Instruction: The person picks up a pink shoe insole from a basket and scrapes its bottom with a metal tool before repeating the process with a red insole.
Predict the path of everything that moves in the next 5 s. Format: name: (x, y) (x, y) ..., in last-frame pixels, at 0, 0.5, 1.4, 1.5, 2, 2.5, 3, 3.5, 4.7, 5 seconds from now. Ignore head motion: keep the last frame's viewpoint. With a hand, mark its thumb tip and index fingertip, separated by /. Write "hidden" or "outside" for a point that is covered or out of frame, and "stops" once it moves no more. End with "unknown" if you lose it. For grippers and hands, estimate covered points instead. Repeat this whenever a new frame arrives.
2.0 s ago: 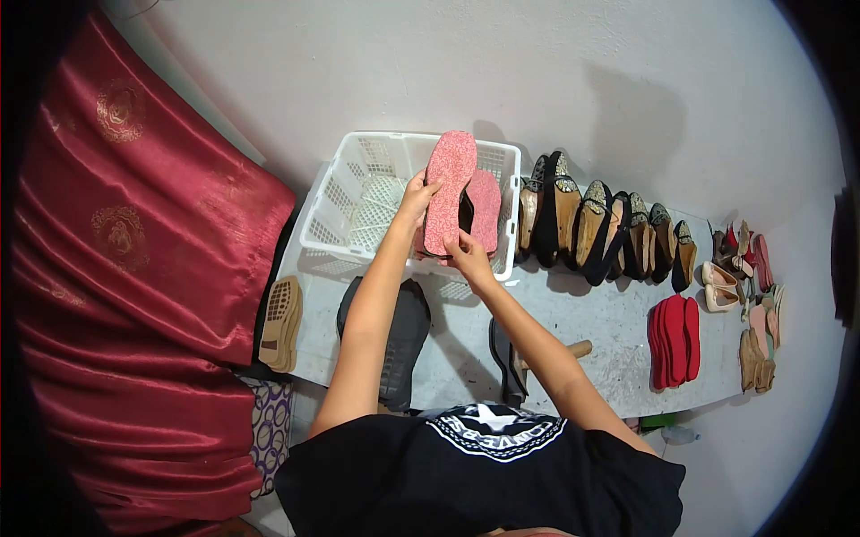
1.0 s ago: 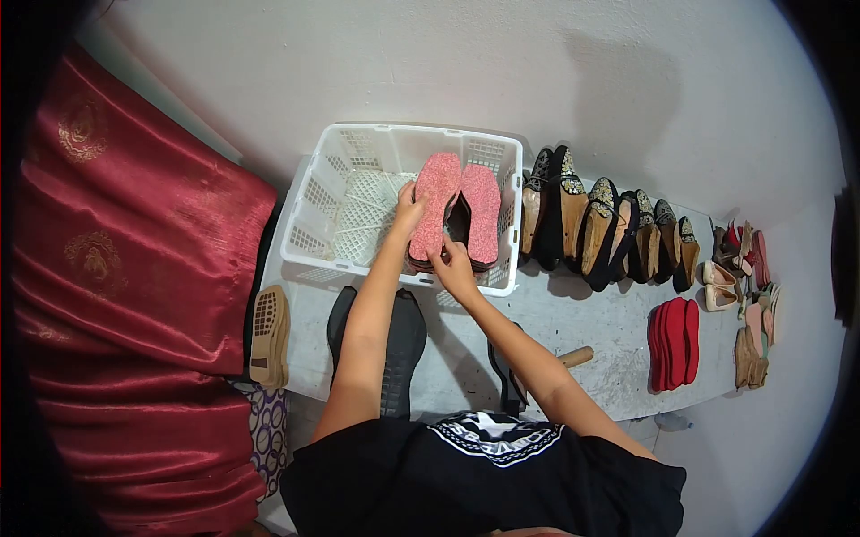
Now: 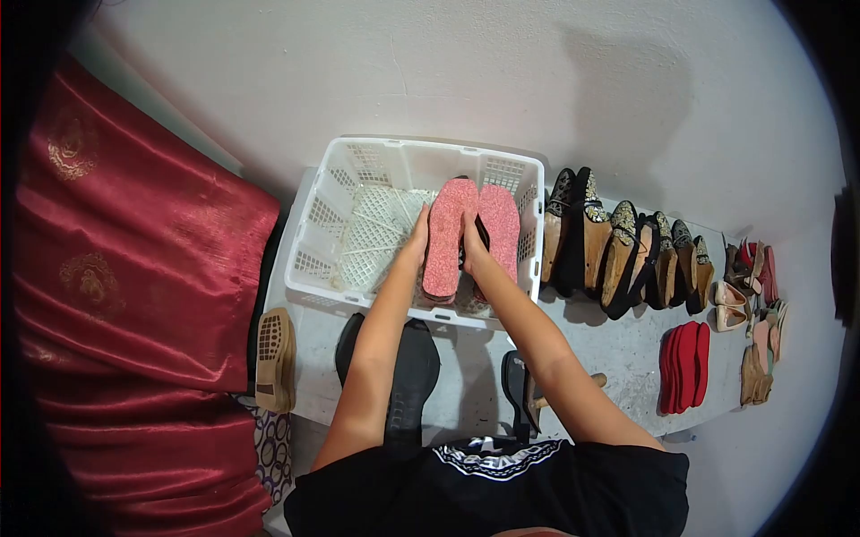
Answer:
red insole: (687, 364) (687, 364) (687, 364) (687, 364) (687, 364) (687, 364) (688, 365) (613, 376) (444, 412) (447, 407)
left hand: (426, 202)/(447, 213) (427, 201)/(445, 209) (433, 201)/(415, 205) (462, 212)/(426, 199) (634, 375)/(635, 337) (650, 421)/(671, 397) (656, 411)/(673, 384) (618, 402)/(617, 388) (407, 429)/(372, 403) (421, 429)/(386, 402)
right hand: (469, 205)/(454, 215) (479, 204)/(458, 211) (470, 231)/(467, 235) (495, 249)/(488, 248) (645, 378)/(650, 367) (675, 405)/(690, 399) (680, 392)/(701, 383) (584, 424)/(611, 409) (450, 445)/(442, 438) (452, 437)/(445, 432)

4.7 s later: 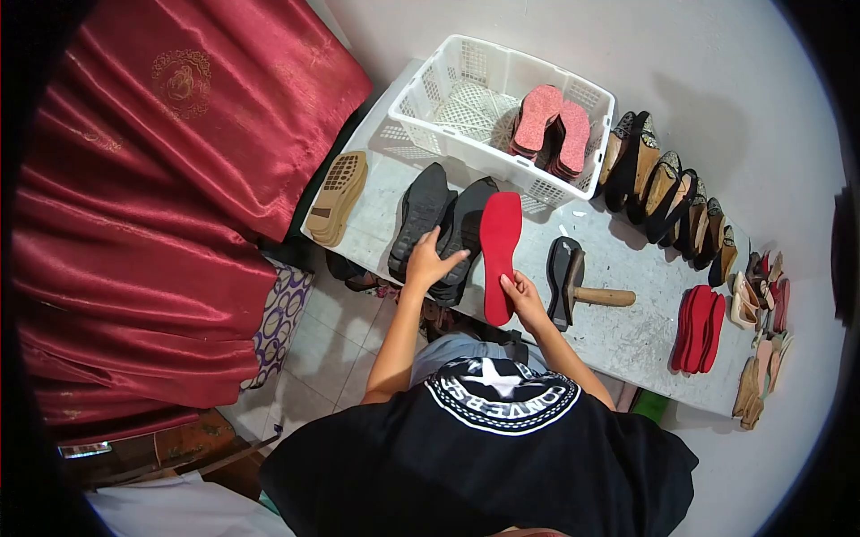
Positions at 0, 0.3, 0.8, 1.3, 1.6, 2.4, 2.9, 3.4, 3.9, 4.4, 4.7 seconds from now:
red insole: (500, 255) (502, 255) (501, 250) (517, 248) (519, 246) (509, 255) (514, 254) (507, 261) (507, 257) (523, 232) (524, 239)
black rubber sole with red logo: hidden hidden hidden hidden hidden hidden (418, 223) (422, 211) (418, 228) (480, 219) (476, 247)
black rubber sole: (421, 211) (421, 211) (424, 204) (422, 207) (465, 228) (460, 228) hidden hidden hidden hidden hidden
black rubber sole: hidden hidden hidden hidden (419, 220) (421, 214) (468, 217) (477, 238) stops
left hand: (465, 255)/(436, 228) (472, 269)/(447, 235) (432, 232)/(409, 212) (424, 210)/(399, 194) (472, 251)/(448, 222) (424, 245)/(399, 230) (479, 240)/(444, 217) (429, 241)/(399, 223) (420, 218)/(417, 214) (483, 250)/(470, 226) (468, 238)/(485, 229)
right hand: (504, 277)/(495, 274) (505, 274)/(498, 271) (506, 269)/(498, 268) (523, 266)/(514, 264) (525, 265)/(518, 263) (515, 273)/(508, 271) (518, 275)/(510, 272) (513, 280)/(505, 277) (513, 276)/(505, 275) (531, 260)/(520, 249) (526, 273)/(520, 262)

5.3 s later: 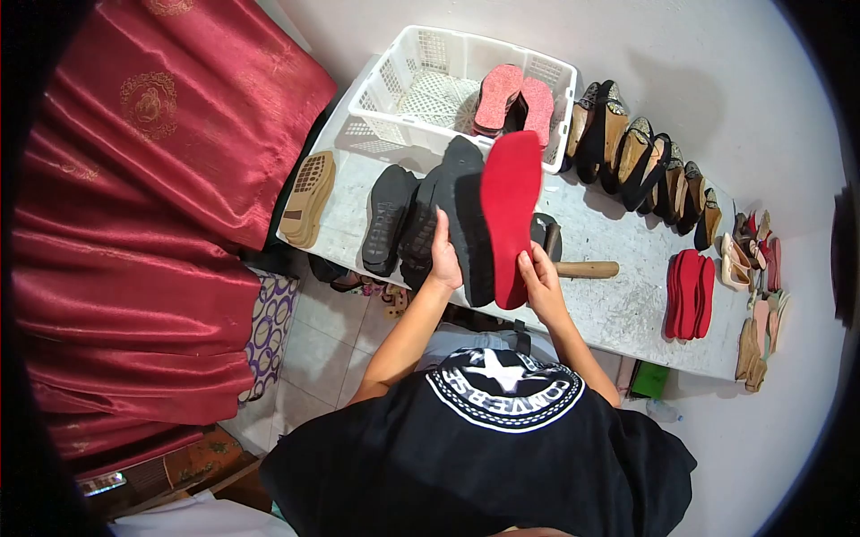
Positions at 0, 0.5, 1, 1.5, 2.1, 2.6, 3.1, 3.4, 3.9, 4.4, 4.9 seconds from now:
red insole: (509, 215) (499, 238) (492, 237) (487, 241) (492, 233) (496, 218) (508, 215) (509, 219) (503, 232) (454, 233) (468, 198)
black rubber sole with red logo: (465, 217) (484, 280) hidden hidden (496, 291) (498, 287) (497, 188) (494, 129) (514, 219) (504, 227) (519, 213)
left hand: (434, 209)/(479, 199) (458, 236)/(491, 225) (493, 241)/(507, 217) (485, 235)/(506, 219) (481, 207)/(502, 205) (491, 198)/(507, 185) (514, 217)/(521, 182) (494, 206)/(493, 176) (453, 193)/(467, 166) (429, 183)/(468, 157) (479, 202)/(540, 194)
right hand: (523, 253)/(511, 243) (519, 268)/(518, 242) (503, 284)/(514, 244) (506, 288)/(513, 255) (506, 309)/(516, 264) (527, 287)/(538, 250) (535, 283)/(519, 256) (536, 288)/(522, 256) (534, 298)/(538, 262) (550, 295)/(540, 267) (538, 295)/(540, 264)

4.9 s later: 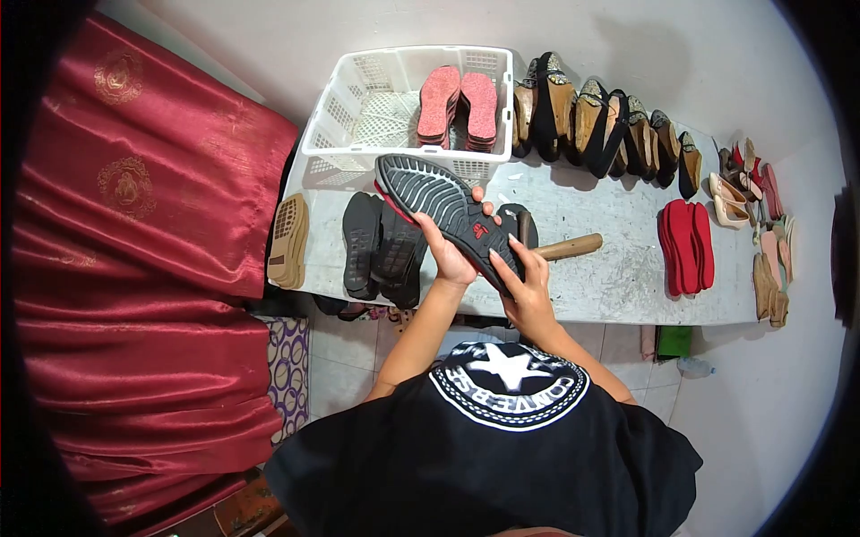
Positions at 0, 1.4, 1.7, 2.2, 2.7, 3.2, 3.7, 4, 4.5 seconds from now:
red insole: (402, 213) (422, 155) (415, 155) (397, 146) (411, 157) (420, 150) (435, 154) (446, 148) (473, 153)
black rubber sole with red logo: (450, 216) (464, 189) (456, 174) (447, 162) (455, 175) (465, 180) (479, 180) (487, 192) (498, 205)
hammer with wooden handle: (554, 251) (573, 211) (564, 257) (556, 249) (546, 242) (529, 223) (534, 215) (533, 199) (537, 177)
left hand: (409, 216)/(470, 191) (428, 163)/(478, 159) (441, 148)/(457, 153) (432, 141)/(451, 144) (440, 152)/(461, 155) (440, 157)/(481, 167) (442, 166)/(498, 173) (446, 168)/(510, 176) (457, 177)/(522, 191)
right hand: (501, 288)/(491, 259) (555, 213)/(558, 214) (546, 247)/(561, 254) (541, 245)/(555, 252) (531, 238)/(548, 244) (522, 227)/(535, 230) (522, 215)/(533, 220) (524, 202)/(529, 206) (521, 186)/(533, 195)

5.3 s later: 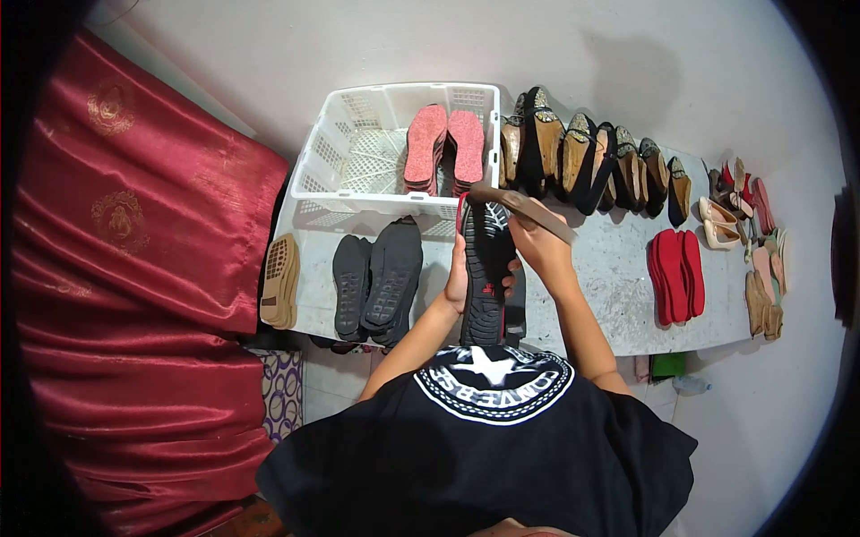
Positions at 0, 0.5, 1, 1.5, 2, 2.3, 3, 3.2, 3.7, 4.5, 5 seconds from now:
red insole: (461, 219) (454, 215) (454, 218) (453, 220) (449, 220) (449, 220) (426, 186) (408, 184) (386, 184) (382, 216) (392, 222)
black rubber sole with red logo: (485, 268) (483, 261) (481, 262) (480, 266) (479, 266) (478, 267) (467, 230) (456, 229) (441, 222) (449, 242) (455, 247)
hammer with wooden handle: (521, 208) (545, 225) (566, 241) (572, 260) (551, 274) (552, 280) (548, 292) (554, 292) (551, 301) (557, 278) (562, 274)
left hand: (453, 233)/(511, 244) (448, 233)/(505, 238) (447, 233)/(507, 229) (447, 234)/(502, 237) (442, 236)/(502, 239) (443, 238)/(501, 236) (428, 202)/(486, 194) (414, 200)/(471, 187) (392, 195)/(451, 177) (390, 208)/(439, 194) (412, 215)/(450, 207)
right hand: (512, 214)/(520, 214) (529, 230)/(530, 229) (546, 244)/(546, 256) (549, 263)/(550, 262) (540, 281)/(539, 273) (538, 285)/(539, 280) (539, 294)/(545, 298) (540, 300)/(548, 301) (533, 308)/(547, 311) (507, 305)/(518, 273) (518, 304)/(524, 276)

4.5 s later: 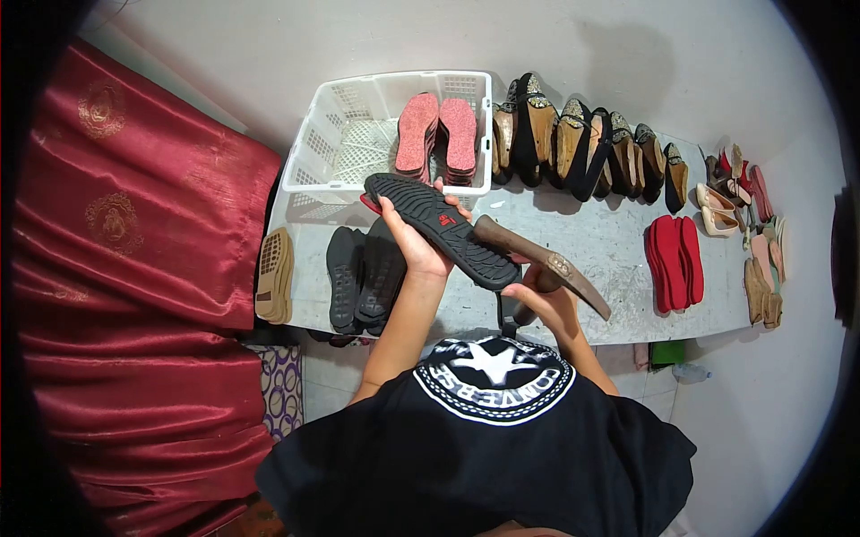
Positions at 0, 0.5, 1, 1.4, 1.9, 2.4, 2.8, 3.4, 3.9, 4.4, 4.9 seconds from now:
red insole: (371, 205) (381, 211) (382, 191) (357, 187) (374, 189) (387, 180) (402, 189) (430, 204) (448, 205) (439, 209) (443, 233)
black rubber sole with red logo: (441, 230) (447, 235) (442, 221) (423, 205) (435, 215) (444, 211) (449, 220) (464, 239) (476, 237) (462, 238) (458, 239)
hammer with wooden handle: (552, 264) (557, 260) (566, 257) (551, 269) (545, 256) (535, 247) (519, 246) (541, 220) (545, 189) (528, 179) (530, 183)
left hand: (380, 197)/(430, 181) (401, 203)/(441, 194) (412, 195)/(448, 190) (395, 199)/(442, 186) (408, 202)/(454, 199) (423, 198)/(469, 195) (406, 209)/(477, 214) (422, 225)/(493, 236) (434, 226)/(497, 249) (448, 216)/(488, 233) (469, 234)/(478, 246)
right hand: (501, 293)/(512, 260) (513, 292)/(518, 263) (550, 273)/(549, 249) (537, 285)/(539, 271) (527, 273)/(532, 254) (517, 262)/(523, 243) (499, 256)/(508, 236) (515, 234)/(524, 218) (526, 197)/(527, 192) (513, 181)/(511, 188) (532, 180)/(520, 200)

